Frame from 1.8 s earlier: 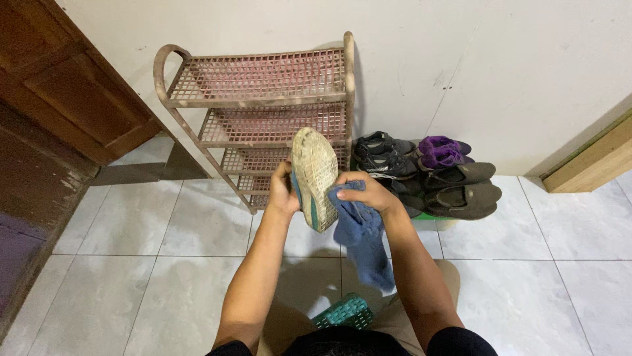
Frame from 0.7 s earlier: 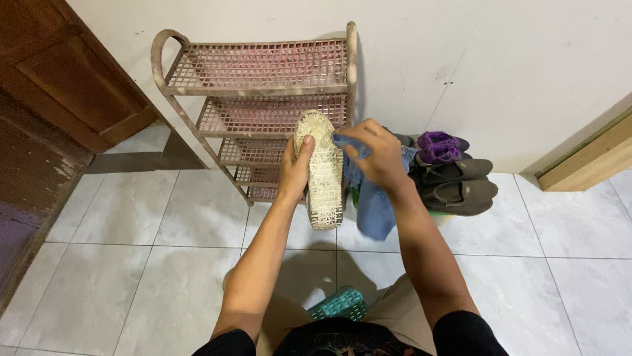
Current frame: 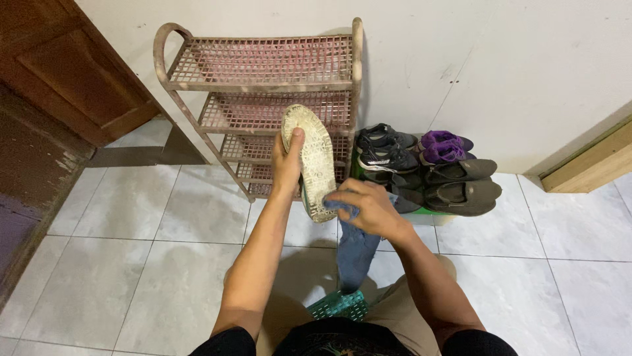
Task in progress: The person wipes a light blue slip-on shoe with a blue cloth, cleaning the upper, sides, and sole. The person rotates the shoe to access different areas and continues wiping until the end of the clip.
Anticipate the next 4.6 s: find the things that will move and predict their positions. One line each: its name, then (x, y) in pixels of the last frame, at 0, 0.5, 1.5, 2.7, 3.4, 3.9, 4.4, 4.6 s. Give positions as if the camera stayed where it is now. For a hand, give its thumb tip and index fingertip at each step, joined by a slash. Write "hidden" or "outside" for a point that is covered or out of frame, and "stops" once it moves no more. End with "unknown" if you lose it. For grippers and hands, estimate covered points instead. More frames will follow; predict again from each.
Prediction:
light blue slip-on shoe: (313, 163) (315, 157) (311, 163) (297, 150) (297, 148) (311, 149) (317, 159) (314, 167)
blue cloth: (357, 237) (367, 182) (352, 200) (348, 220) (361, 229) (363, 220) (370, 238) (370, 233)
left hand: (298, 131)/(296, 125) (304, 128)/(295, 122) (286, 124)/(303, 120) (254, 132)/(261, 128) (253, 130)/(268, 118) (268, 123)/(276, 106) (316, 187)/(326, 132) (296, 194)/(325, 134)
right hand: (340, 211)/(328, 199) (320, 199)/(311, 189) (337, 176)/(329, 162) (349, 189)/(350, 176) (374, 184)/(358, 170) (361, 184)/(352, 179) (357, 197)/(360, 186) (354, 199)/(357, 188)

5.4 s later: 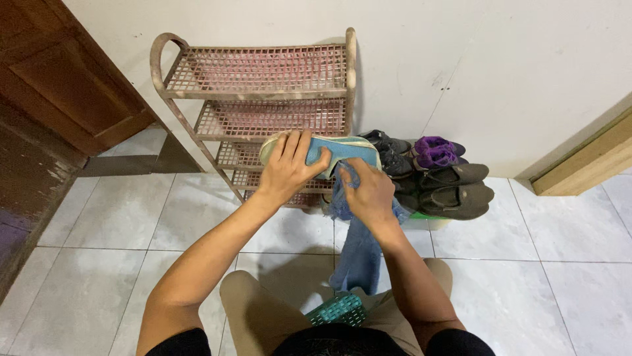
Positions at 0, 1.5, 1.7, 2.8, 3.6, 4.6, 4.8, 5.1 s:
light blue slip-on shoe: (322, 155) (329, 156) (329, 160) (336, 155) (345, 156) (340, 151) (339, 154) (337, 157)
blue cloth: (359, 237) (364, 223) (361, 224) (343, 214) (359, 218) (371, 218) (370, 221) (369, 224)
left hand: (315, 158)/(324, 147) (321, 163)/(328, 153) (322, 168)/(329, 155) (322, 169)/(319, 143) (314, 192)/(331, 135) (306, 162)/(314, 135) stops
right hand: (341, 171)/(348, 162) (360, 165)/(371, 160) (355, 168)/(366, 166) (335, 175)/(339, 163) (345, 180)/(345, 167) (345, 170)/(352, 161) (345, 185)/(349, 173) (358, 161)/(365, 152)

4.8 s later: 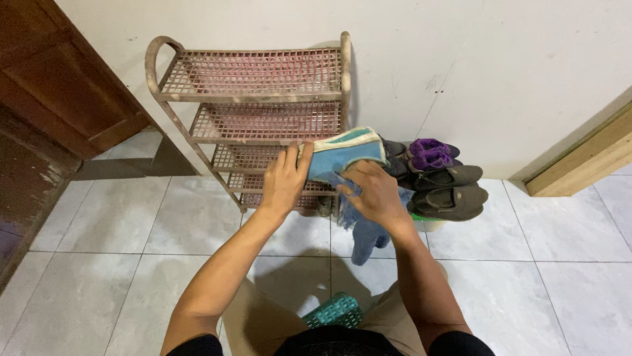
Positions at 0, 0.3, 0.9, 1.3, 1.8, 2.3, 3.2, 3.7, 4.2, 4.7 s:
light blue slip-on shoe: (334, 157) (331, 160) (330, 157) (328, 153) (320, 153) (316, 143) (319, 149) (326, 150) (327, 155) (329, 161)
blue cloth: (365, 223) (364, 226) (359, 222) (359, 222) (357, 223) (350, 217) (335, 216) (348, 228) (344, 219) (359, 227)
left hand: (299, 166)/(307, 140) (302, 168)/(310, 142) (299, 167)/(306, 140) (299, 165)/(304, 140) (287, 165)/(292, 139) (291, 176)/(280, 138) (284, 174)/(285, 143) (290, 175)/(293, 144) (288, 167)/(293, 144) (286, 170)/(291, 145)
right hand: (340, 188)/(343, 176) (352, 163)/(359, 155) (343, 174)/(348, 163) (327, 173)/(325, 160) (347, 167)/(349, 157) (344, 178)/(352, 167) (331, 169)/(333, 157) (358, 154)/(364, 146) (336, 178)/(337, 166) (335, 190)/(335, 185)

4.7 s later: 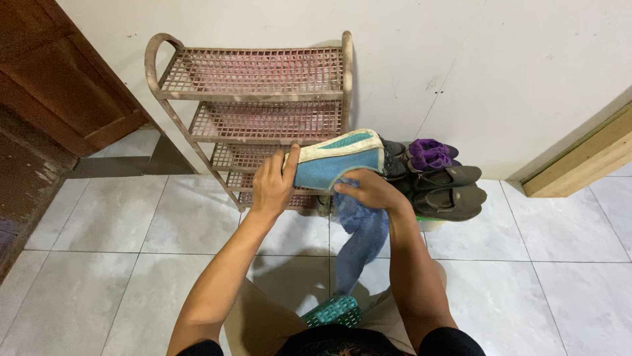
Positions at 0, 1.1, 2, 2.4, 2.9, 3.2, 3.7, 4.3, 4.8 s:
light blue slip-on shoe: (331, 161) (324, 152) (325, 149) (325, 153) (322, 152) (335, 159) (332, 160) (330, 170) (339, 147)
blue cloth: (360, 227) (338, 221) (353, 205) (338, 220) (351, 221) (352, 229) (366, 221) (366, 223) (358, 224)
left hand: (287, 169)/(294, 144) (281, 165)/(284, 139) (292, 177)/(286, 141) (284, 165)/(288, 143) (295, 184)/(282, 149) (311, 185)/(296, 152) (327, 184)/(348, 147) (307, 183)/(335, 157) (308, 161)/(337, 145)
right hand: (337, 190)/(337, 185) (329, 174)/(331, 161) (353, 156)/(361, 149) (332, 174)/(334, 162) (336, 176)/(330, 175) (345, 168)/(349, 146) (339, 181)/(345, 173) (345, 178)/(346, 170) (355, 175)/(355, 156)

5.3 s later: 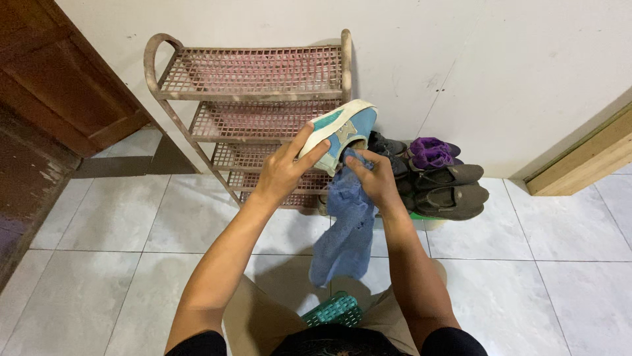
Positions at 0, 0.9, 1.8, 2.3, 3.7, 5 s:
blue cloth: (345, 224) (333, 223) (327, 216) (347, 225) (327, 221) (330, 230)
left hand: (307, 154)/(327, 142) (305, 158)/(321, 149) (301, 159)/(307, 148) (304, 156)/(312, 153) (286, 150)/(298, 144) (282, 141)/(289, 136)
right hand: (347, 158)/(343, 156) (336, 164)/(328, 162) (326, 162)/(319, 158) (341, 153)/(346, 148) (320, 179)/(318, 170) (313, 178)/(305, 166)

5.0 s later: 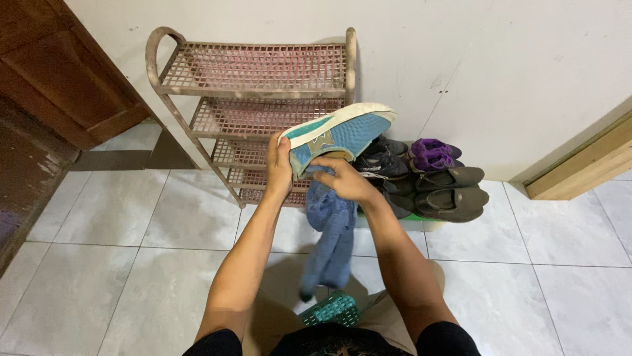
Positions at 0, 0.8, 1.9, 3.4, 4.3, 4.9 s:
light blue slip-on shoe: (336, 136) (333, 133) (345, 134) (337, 120) (325, 111) (319, 109)
blue cloth: (331, 229) (323, 215) (333, 215) (347, 214) (339, 217) (360, 223)
left hand: (284, 139)/(291, 133) (286, 134)/(291, 128) (295, 130)/(302, 123) (284, 123)/(292, 114) (272, 121)/(279, 111) (266, 123)/(276, 116)
right hand: (315, 177)/(307, 164) (308, 166)/(305, 157) (321, 168)/(314, 160) (333, 182)/(319, 158) (329, 177)/(319, 163) (323, 188)/(327, 162)

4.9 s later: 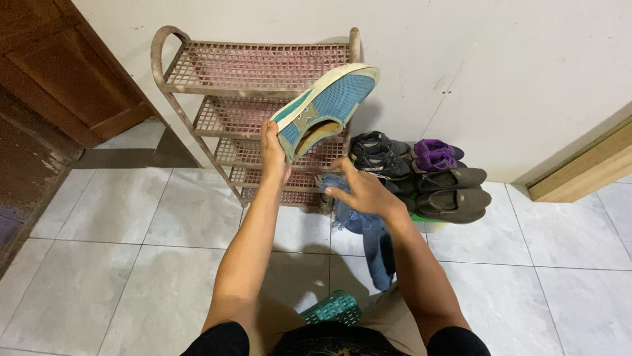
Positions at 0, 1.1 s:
light blue slip-on shoe: (324, 110) (326, 128)
left hand: (271, 123)/(280, 116) (276, 143)/(283, 136)
right hand: (327, 188)/(331, 162) (330, 195)/(342, 186)

